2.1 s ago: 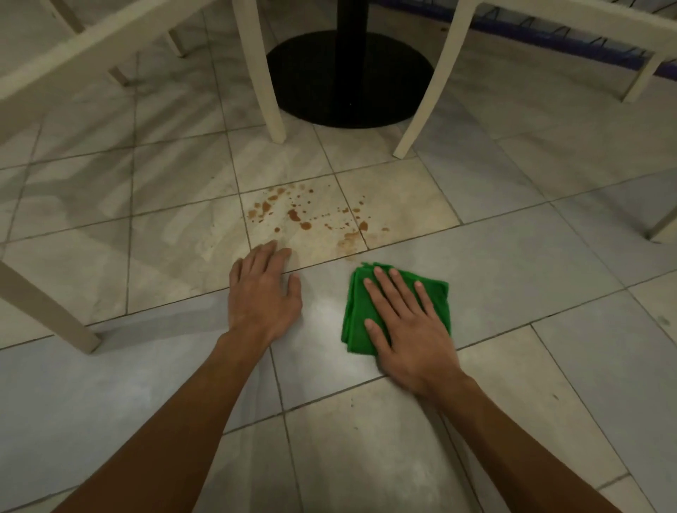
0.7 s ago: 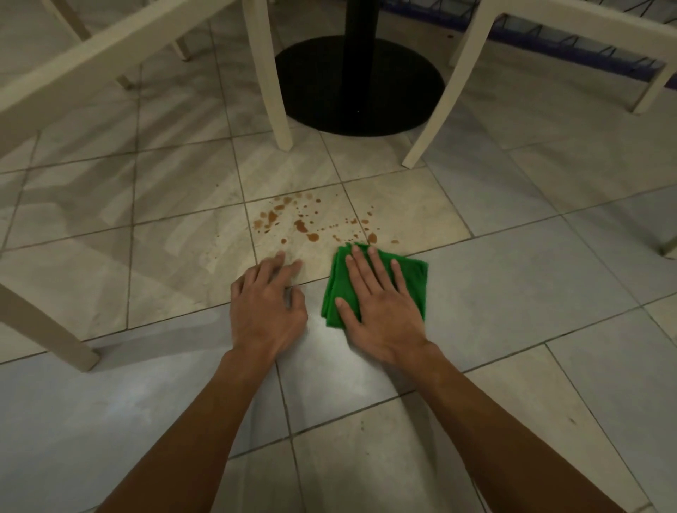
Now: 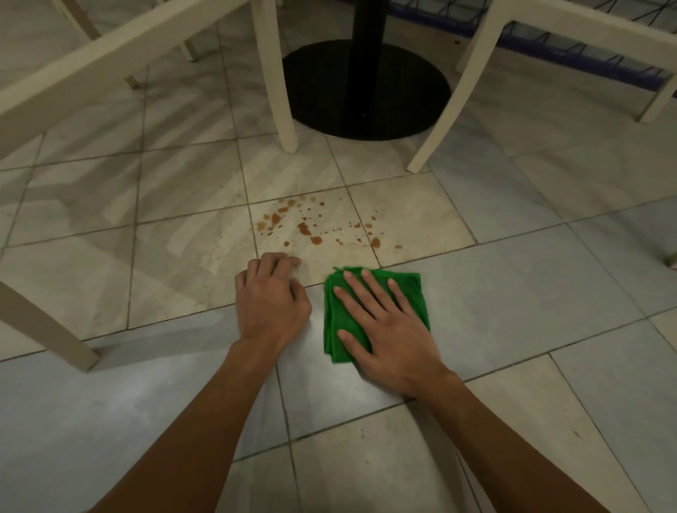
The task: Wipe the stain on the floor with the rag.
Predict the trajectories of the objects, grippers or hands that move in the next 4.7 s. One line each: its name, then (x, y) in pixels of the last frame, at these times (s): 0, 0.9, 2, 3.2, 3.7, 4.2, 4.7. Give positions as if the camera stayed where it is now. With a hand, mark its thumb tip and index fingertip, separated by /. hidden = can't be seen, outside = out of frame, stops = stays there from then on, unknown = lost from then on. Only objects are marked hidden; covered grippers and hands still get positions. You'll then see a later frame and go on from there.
green rag: (376, 314) (404, 299) (408, 270) (417, 242) (402, 254) (381, 257) (363, 241)
left hand: (292, 286)/(294, 267) (324, 278)/(316, 251) (320, 278)/(314, 250) (320, 278)/(314, 250) (297, 272)/(267, 242) (296, 270)/(260, 244) (296, 271)/(261, 245)
right hand: (342, 328)/(341, 283) (369, 311)/(382, 265) (377, 282)/(382, 241) (386, 247)/(395, 213) (372, 264)/(379, 225) (351, 272)/(351, 232) (329, 253)/(335, 217)

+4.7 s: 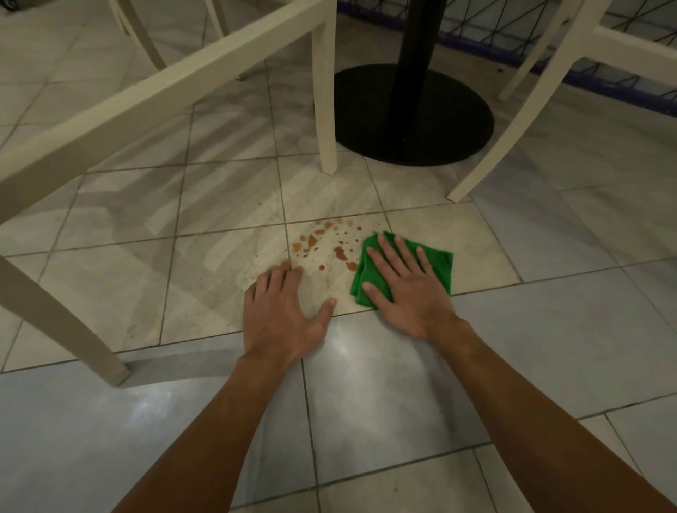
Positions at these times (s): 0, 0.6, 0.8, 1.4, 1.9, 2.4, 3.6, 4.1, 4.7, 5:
green rag: (402, 271) (402, 245) (400, 265) (404, 268) (384, 267) (375, 265) (368, 248) (365, 249) (357, 269) (376, 282)
left hand: (332, 298)/(297, 267) (332, 296)/(297, 263) (330, 296)/(298, 261) (328, 297)/(297, 261) (326, 299)/(296, 261) (324, 298)/(294, 261) (320, 295)/(280, 254) (319, 295)/(279, 253) (277, 294)/(268, 261) (275, 291)/(265, 259)
right hand: (366, 281)/(373, 243) (366, 249)/(377, 216) (370, 278)/(372, 240) (373, 276)/(376, 241) (353, 278)/(355, 243) (346, 276)/(349, 239) (339, 259)/(339, 227) (337, 259)/(336, 227) (320, 280)/(329, 242) (344, 294)/(346, 256)

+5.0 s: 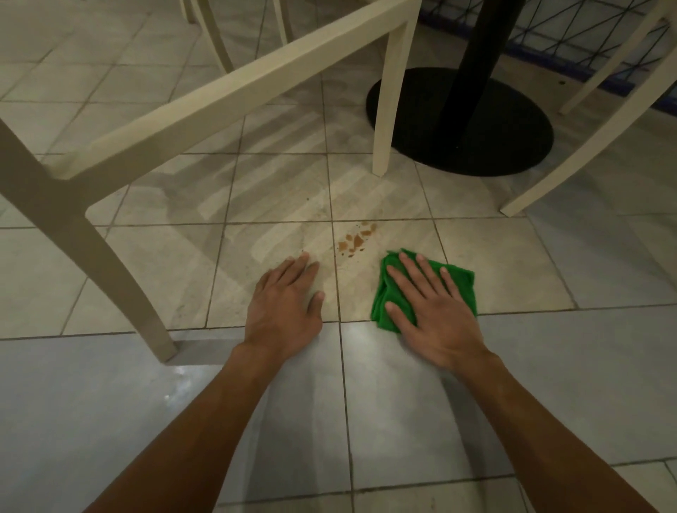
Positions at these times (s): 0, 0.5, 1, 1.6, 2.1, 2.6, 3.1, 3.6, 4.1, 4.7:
green rag: (423, 292) (412, 294) (384, 282) (405, 284) (394, 288) (381, 288) (369, 285) (339, 277) (357, 275) (380, 259)
left hand: (320, 289)/(312, 257) (311, 283)/(306, 253) (305, 282)/(301, 251) (305, 283)/(303, 250) (297, 285)/(299, 252) (297, 285)/(296, 254) (298, 283)/(295, 252) (272, 296)/(266, 269) (286, 290)/(277, 262) (309, 274)/(298, 246)
right hand: (390, 301)/(393, 262) (376, 306)/(375, 265) (352, 295)/(354, 257) (371, 294)/(373, 256) (361, 301)/(359, 263) (349, 301)/(344, 265) (337, 298)/(331, 263) (307, 290)/(300, 256) (324, 289)/(323, 251) (348, 269)/(351, 235)

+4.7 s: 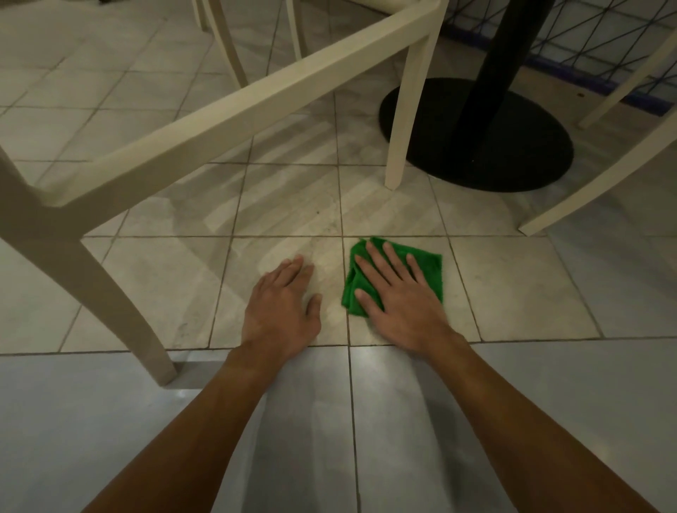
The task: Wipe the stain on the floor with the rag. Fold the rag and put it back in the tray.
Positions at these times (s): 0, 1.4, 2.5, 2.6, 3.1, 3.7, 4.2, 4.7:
green rag: (392, 277) (354, 264) (421, 405) (423, 408) (503, 445) outside hidden hidden
left hand: (318, 292)/(307, 261) (282, 302)/(290, 268) (416, 370)/(410, 347) (416, 367)/(415, 355) (498, 390)/(518, 388) outside unknown
right hand: (360, 288)/(362, 251) (319, 271)/(321, 236) (457, 401)/(464, 357) (457, 394)/(463, 360) (554, 440)/(550, 434) outside unknown

